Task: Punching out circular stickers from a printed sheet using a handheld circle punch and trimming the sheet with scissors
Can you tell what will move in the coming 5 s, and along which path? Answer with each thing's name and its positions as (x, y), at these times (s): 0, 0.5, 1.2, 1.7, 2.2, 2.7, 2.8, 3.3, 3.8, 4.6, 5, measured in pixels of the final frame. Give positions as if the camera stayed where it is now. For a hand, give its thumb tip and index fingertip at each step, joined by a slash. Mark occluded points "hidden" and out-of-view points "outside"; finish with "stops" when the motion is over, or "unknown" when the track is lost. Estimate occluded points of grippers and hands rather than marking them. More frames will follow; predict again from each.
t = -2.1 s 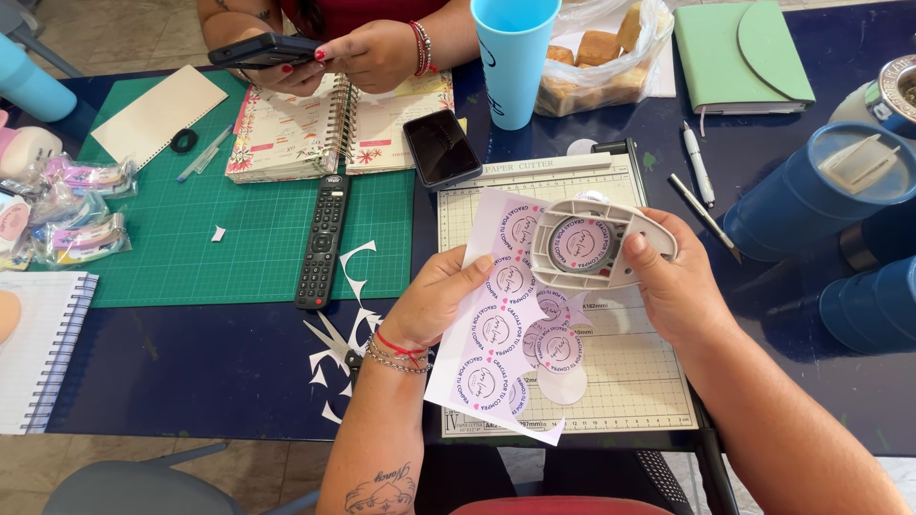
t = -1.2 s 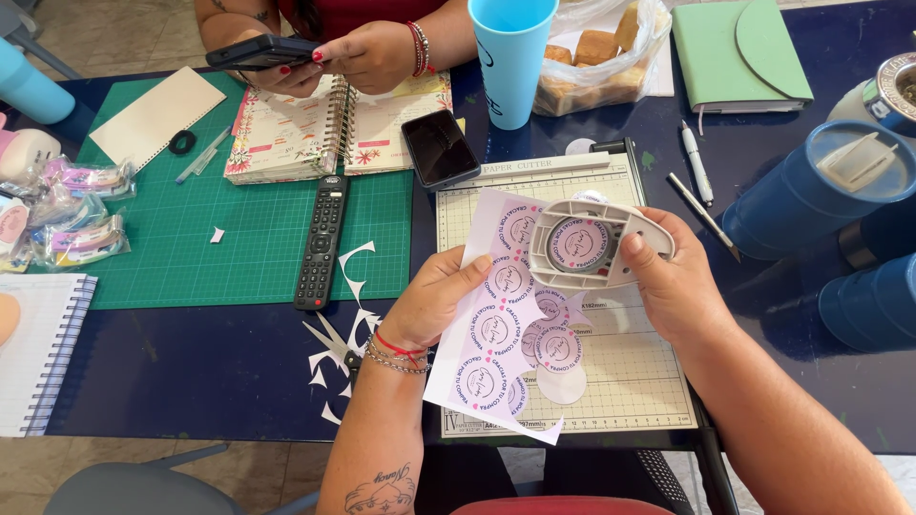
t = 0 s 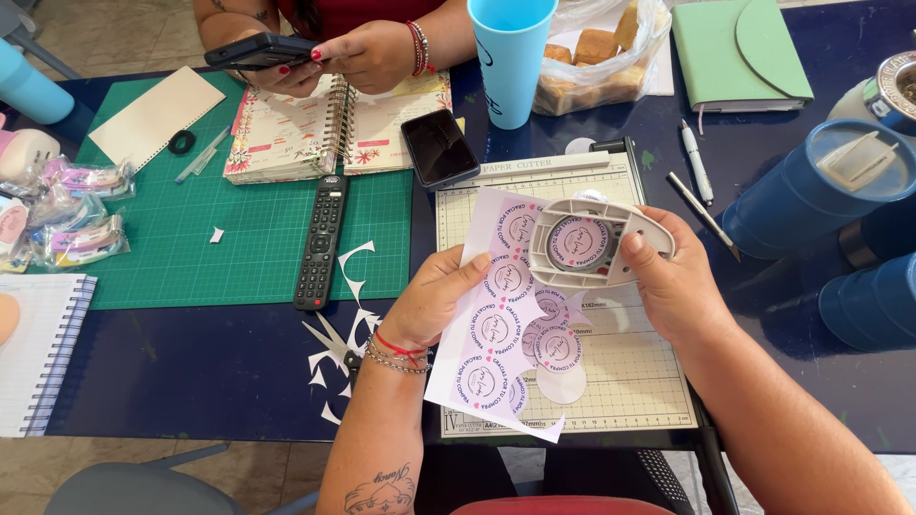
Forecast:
printed sticker sheet: (497, 308) (496, 308) (497, 305) (498, 304) (499, 305) (500, 303) (499, 307) (439, 238) (399, 233) (395, 227) (393, 242)
pink and white circle punch: (597, 243) (597, 243) (597, 244) (598, 243) (599, 244) (603, 245) (607, 249) (564, 180) (517, 205) stops
left hand: (488, 257)/(506, 267) (488, 257)/(506, 267) (487, 262)/(505, 269) (489, 259)/(506, 268) (489, 260)/(506, 267) (480, 244)/(515, 250) (480, 244)/(508, 254) (585, 230)/(564, 188) (544, 250)/(526, 195) (526, 254)/(514, 200) (501, 280)/(506, 216)
right hand: (626, 234)/(630, 211) (629, 235)/(632, 213) (626, 236)/(632, 213) (626, 236)/(630, 212) (626, 236)/(631, 212) (642, 244)/(640, 212) (650, 245)/(640, 213) (590, 166)/(578, 142) (539, 223)/(541, 189) (523, 249)/(541, 224) (541, 253)/(566, 197)

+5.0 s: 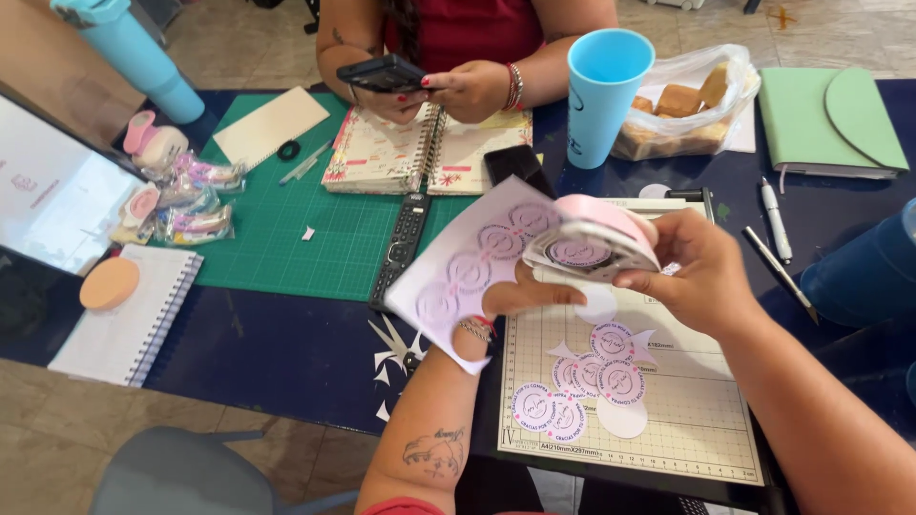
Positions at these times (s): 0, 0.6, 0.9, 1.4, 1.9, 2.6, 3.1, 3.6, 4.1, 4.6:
printed sticker sheet: (481, 257) (498, 240) (518, 262) (582, 286) (587, 305) (531, 235) (482, 201) (357, 352) (325, 408) (302, 449)
pink and white circle punch: (593, 245) (621, 221) (630, 234) (678, 253) (684, 284) (728, 294) (703, 361) (721, 369) (720, 390) (720, 388)
left hand: (580, 305)/(586, 247) (519, 233)/(533, 201) (443, 224)/(508, 217) (572, 269)/(599, 252) (573, 286)/(606, 274) (502, 215)/(521, 207) (457, 193)/(466, 177) (344, 347)/(331, 309) (301, 417)/(282, 381) (282, 459)/(269, 437)
right hand: (616, 286)/(645, 237) (651, 253)/(671, 210) (663, 254)/(660, 221) (692, 274)/(702, 251) (688, 286)/(703, 272) (746, 288)/(756, 273) (699, 356)/(702, 321) (735, 408)/(762, 358) (737, 454)/(785, 369) (442, 481)/(441, 462)

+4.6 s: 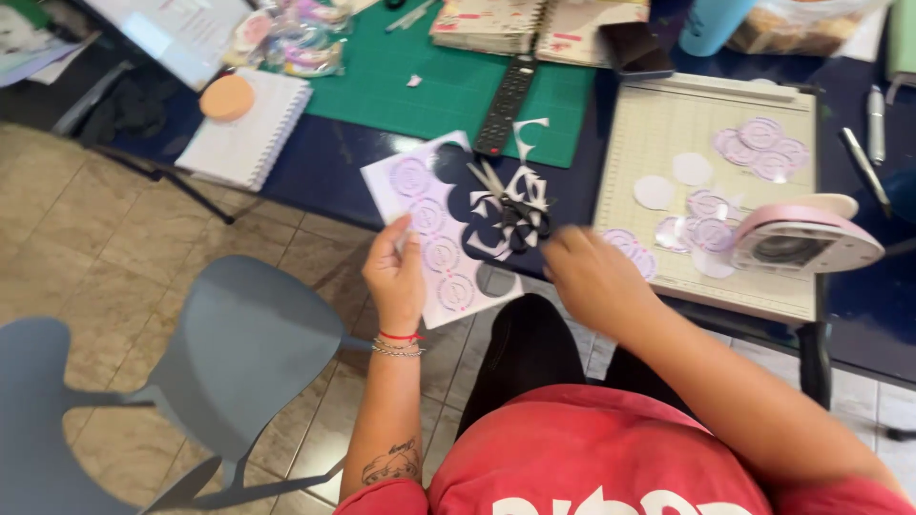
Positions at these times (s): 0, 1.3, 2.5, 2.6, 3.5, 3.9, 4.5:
printed sticker sheet: (432, 233) (458, 229) (484, 209) (484, 208) (511, 213) (510, 215) (520, 230)
black-handled scissors: (508, 205) (534, 208) (542, 283) (541, 283) (551, 277) stops
left hand: (414, 238)/(408, 218) (471, 268)/(439, 227) (498, 275)/(481, 221) (497, 273)/(482, 219) (516, 274)/(509, 221) (518, 273)/(506, 220) (526, 288)/(510, 229)
right hand: (550, 273)/(551, 259) (546, 267)/(539, 225) (544, 319)/(537, 300) (543, 317)/(536, 299) (551, 306)/(544, 294) stops

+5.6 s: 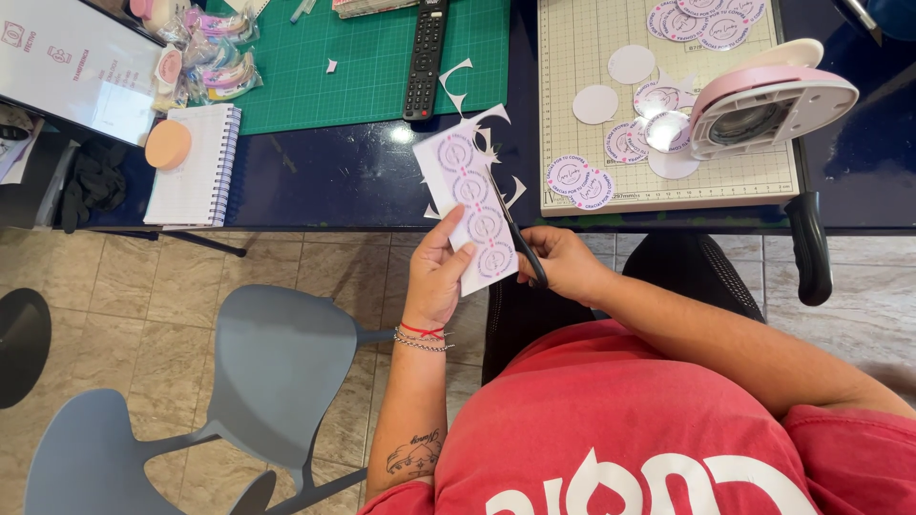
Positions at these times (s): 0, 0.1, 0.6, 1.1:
printed sticker sheet: (471, 207) (476, 218) (490, 237) (495, 234)
left hand: (476, 247)/(459, 205) (481, 253)/(456, 202) (491, 279)/(469, 218) (489, 273)/(475, 219)

